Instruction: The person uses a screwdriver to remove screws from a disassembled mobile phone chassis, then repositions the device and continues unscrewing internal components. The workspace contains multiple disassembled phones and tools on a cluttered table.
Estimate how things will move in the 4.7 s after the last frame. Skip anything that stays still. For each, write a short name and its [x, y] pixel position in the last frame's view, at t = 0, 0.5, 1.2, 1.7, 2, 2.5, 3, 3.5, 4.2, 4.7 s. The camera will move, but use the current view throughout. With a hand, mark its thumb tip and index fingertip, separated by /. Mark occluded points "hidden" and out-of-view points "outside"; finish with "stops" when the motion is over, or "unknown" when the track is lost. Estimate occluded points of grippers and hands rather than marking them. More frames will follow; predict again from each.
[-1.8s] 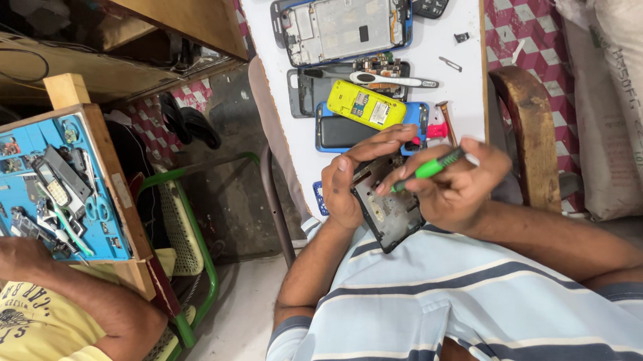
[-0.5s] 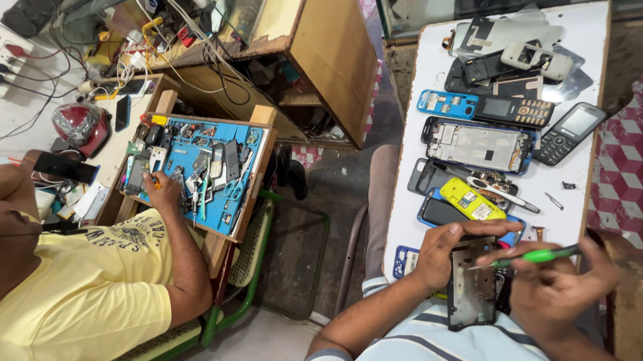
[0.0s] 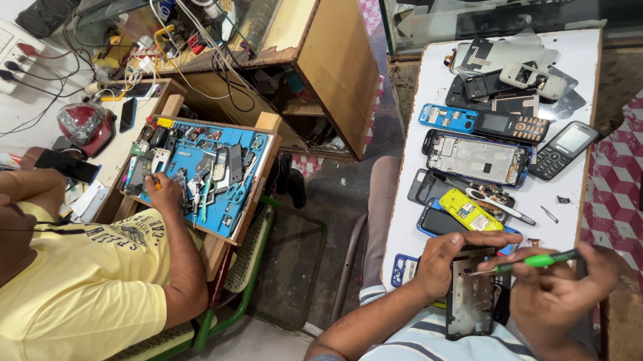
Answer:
right hand: [514, 266]/[569, 252] [514, 268]/[568, 253] [510, 273]/[566, 256] [513, 272]/[571, 257] [514, 271]/[570, 257] [519, 269]/[576, 253] [518, 264]/[576, 247] [520, 263]/[575, 246] [520, 258]/[572, 239] [515, 262]/[566, 240]

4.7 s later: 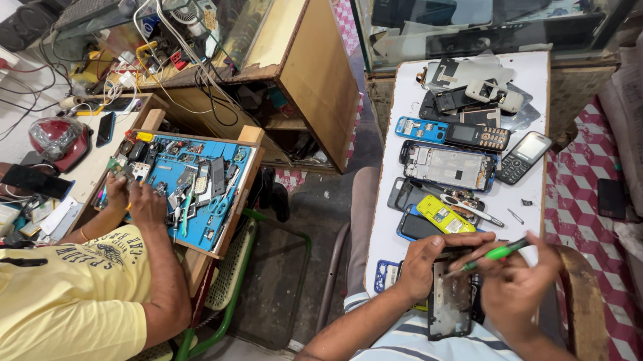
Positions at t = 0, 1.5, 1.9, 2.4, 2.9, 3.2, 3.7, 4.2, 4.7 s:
green and black screwdriver: [494, 256] [494, 256] [497, 256] [496, 258] [491, 265] [498, 260] [492, 261] [480, 258] [480, 265]
right hand: [484, 261]/[527, 239] [485, 262]/[530, 239] [489, 260]/[534, 239] [487, 263]/[534, 240] [481, 265]/[527, 241] [482, 268]/[531, 248] [477, 267]/[528, 244] [451, 273]/[506, 239] [449, 275]/[507, 248]

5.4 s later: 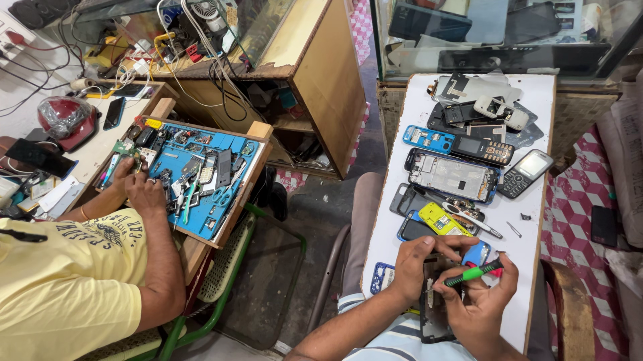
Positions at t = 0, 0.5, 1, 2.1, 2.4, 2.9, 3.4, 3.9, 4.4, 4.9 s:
green and black screwdriver: [470, 275] [490, 277] [483, 274] [483, 277] [500, 275] [479, 278] [488, 273] [484, 279] [470, 280] [490, 276]
black phone chassis with metal plate: [440, 298] [442, 298] [434, 300] [438, 298] [443, 299] [439, 299] [444, 297] [442, 299] [446, 292] [450, 279]
left hand: [430, 238]/[455, 261] [436, 241]/[469, 261] [433, 238]/[461, 259] [437, 239]/[470, 260] [437, 241]/[470, 260] [435, 241]/[468, 261] [440, 241]/[471, 261] [438, 243]/[468, 265] [438, 241]/[467, 263] [434, 237]/[462, 261]
right hand: [444, 285]/[498, 259] [458, 281]/[522, 262] [453, 272]/[516, 257] [455, 281]/[519, 262] [462, 280]/[530, 261] [450, 286]/[510, 260] [458, 282]/[519, 258] [458, 285]/[516, 265] [447, 284]/[498, 270] [459, 281]/[526, 264]

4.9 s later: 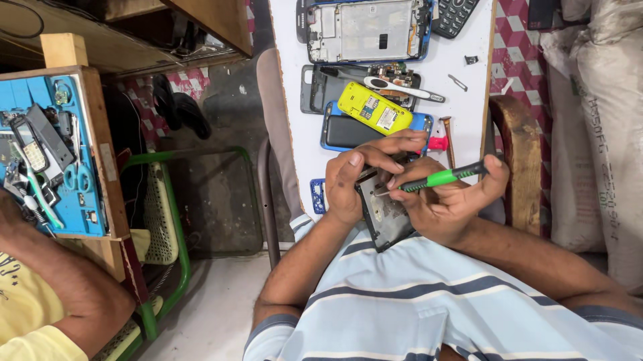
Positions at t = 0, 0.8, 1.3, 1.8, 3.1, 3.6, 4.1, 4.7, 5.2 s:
green and black screwdriver: [435, 180] [429, 181] [437, 181] [437, 180] [437, 187] [431, 183] [427, 193] [433, 196] [445, 218]
black phone chassis with metal plate: [388, 206] [386, 209] [388, 210] [390, 210] [391, 209] [387, 210] [384, 213] [387, 210] [390, 244]
left hand: [355, 157]/[399, 173] [355, 160]/[395, 182] [357, 160]/[389, 189] [357, 160]/[385, 190] [362, 161]/[388, 192] [358, 162]/[382, 191] [353, 163]/[374, 191] [347, 156]/[366, 190] [360, 175]/[375, 219]
right hand: [401, 192]/[478, 159] [397, 196]/[466, 163] [401, 192]/[476, 162] [400, 192]/[475, 162] [398, 196]/[478, 172] [395, 194]/[464, 165] [392, 198]/[458, 182] [394, 203]/[469, 186] [407, 217]/[461, 210]

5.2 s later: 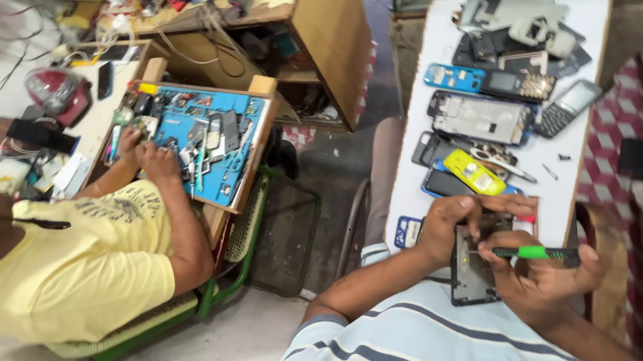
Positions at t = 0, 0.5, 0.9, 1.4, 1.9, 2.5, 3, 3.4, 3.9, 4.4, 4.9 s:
green and black screwdriver: [527, 252] [534, 260] [537, 269] [540, 268] [533, 266] [521, 251] [521, 244] [523, 242] [550, 241] [538, 236] [531, 241]
left hand: [466, 197]/[465, 240] [476, 204]/[483, 245] [482, 209]/[489, 247] [475, 224]/[506, 244] [478, 221]/[490, 244] [477, 211]/[480, 231] [475, 206]/[477, 227] [474, 204]/[478, 221] [482, 212]/[492, 220] [484, 213]/[493, 216] [481, 212]/[491, 214]
right hand: [489, 252]/[546, 240] [500, 257]/[578, 257] [502, 260]/[580, 270] [502, 262]/[569, 274] [501, 261]/[566, 267] [495, 256]/[551, 241] [494, 250]/[551, 230] [493, 249]/[552, 226] [509, 245]/[592, 225] [504, 245]/[585, 219] [498, 248]/[571, 226]

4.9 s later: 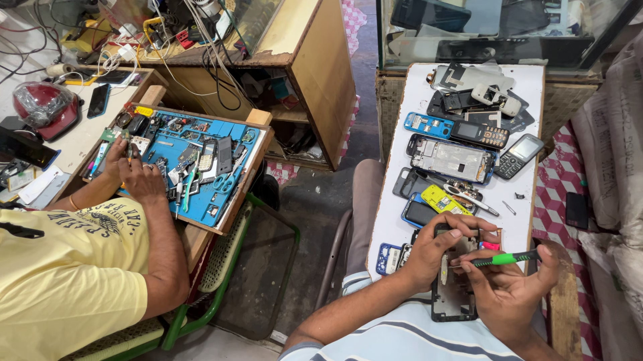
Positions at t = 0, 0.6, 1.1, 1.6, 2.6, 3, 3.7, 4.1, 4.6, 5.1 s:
green and black screwdriver: [499, 260] [512, 270] [501, 272] [501, 273] [499, 273] [522, 262] [524, 272] [526, 269] [540, 272] [536, 274]
left hand: [458, 230]/[466, 234] [461, 237]/[467, 244] [463, 237]/[469, 247] [466, 239]/[470, 249] [475, 242]/[475, 255] [475, 242]/[475, 252] [476, 243]/[471, 258] [476, 246]/[470, 260] [483, 254]/[480, 264] [477, 253]/[492, 255]
right hand: [472, 267]/[531, 245] [477, 274]/[540, 259] [477, 274]/[536, 260] [478, 274]/[536, 261] [479, 278]/[535, 261] [485, 272]/[552, 257] [491, 261]/[508, 260] [492, 273]/[505, 254] [497, 273]/[557, 267] [492, 279]/[563, 274]

